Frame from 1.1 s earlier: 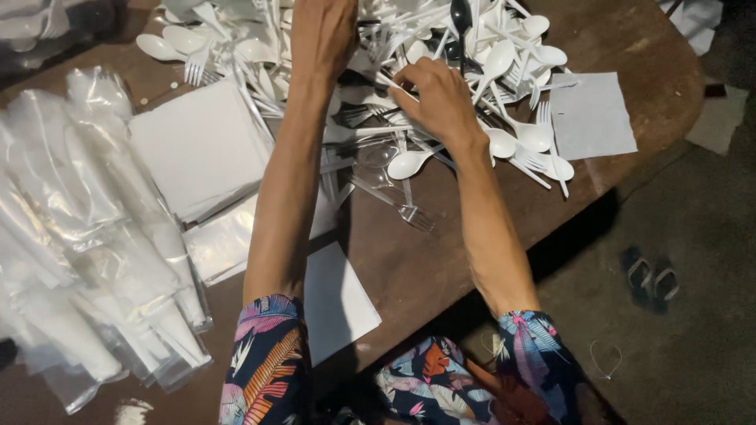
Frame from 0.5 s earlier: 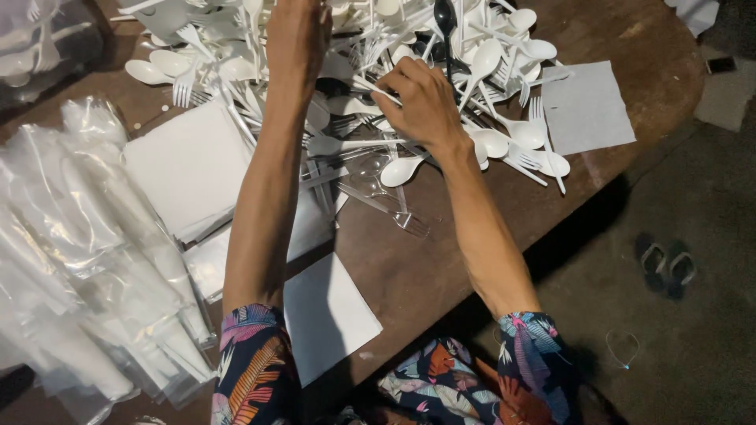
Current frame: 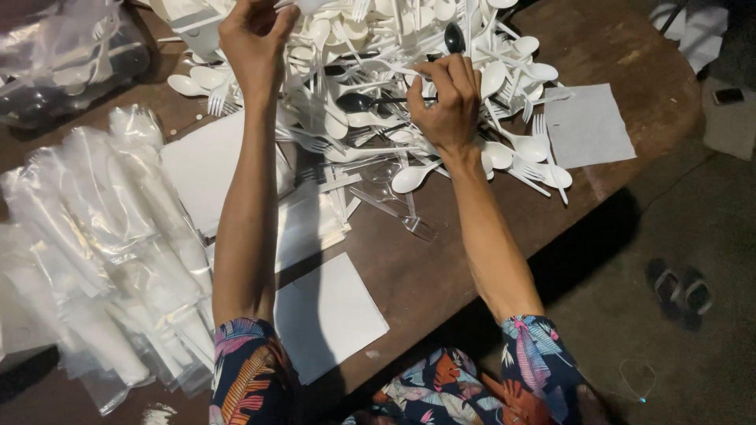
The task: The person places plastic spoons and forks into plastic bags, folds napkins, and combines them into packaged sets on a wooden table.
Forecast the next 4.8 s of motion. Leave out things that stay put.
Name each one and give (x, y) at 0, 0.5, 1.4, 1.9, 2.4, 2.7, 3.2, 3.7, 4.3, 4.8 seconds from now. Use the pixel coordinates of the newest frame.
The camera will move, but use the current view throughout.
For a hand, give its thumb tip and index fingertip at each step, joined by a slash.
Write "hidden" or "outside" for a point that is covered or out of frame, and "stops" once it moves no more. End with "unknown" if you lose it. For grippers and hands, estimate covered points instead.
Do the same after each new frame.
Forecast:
white plastic fork: (301, 4) (346, 50) (284, 153) (234, 267) (263, 303) (267, 307) (320, 330) (323, 328) (328, 325) (327, 322)
white plastic spoon: (416, 74) (383, 54) (288, 153) (226, 254) (262, 300) (263, 306) (316, 328) (320, 327) (325, 324) (324, 321)
white paper napkin: (330, 316) (330, 316) (330, 316) (330, 316) (330, 316) (330, 316) (330, 316) (330, 316) (344, 305) (337, 318)
left hand: (294, 7)/(286, 4) (306, 49)/(295, 34) (206, 180)/(184, 165) (177, 285)/(155, 277) (207, 302)/(199, 295) (224, 312)/(217, 304) (277, 320)/(276, 312) (278, 324)/(279, 318) stops
right hand: (419, 79)/(417, 67) (421, 73)/(415, 54) (331, 146)/(313, 127) (279, 236)/(275, 228) (290, 300)/(292, 295) (309, 315)/(299, 300) (352, 335)/(352, 325) (352, 340)/(355, 326) (344, 281)/(346, 271) (338, 305)/(331, 293)

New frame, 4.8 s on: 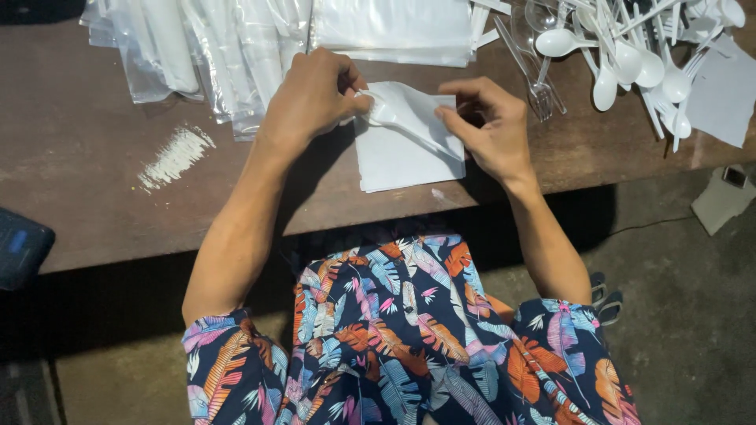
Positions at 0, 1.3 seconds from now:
white paper napkin: (410, 137) (394, 148)
left hand: (357, 102)/(361, 102) (385, 97)/(360, 73)
right hand: (442, 111)/(444, 92) (405, 177)/(397, 172)

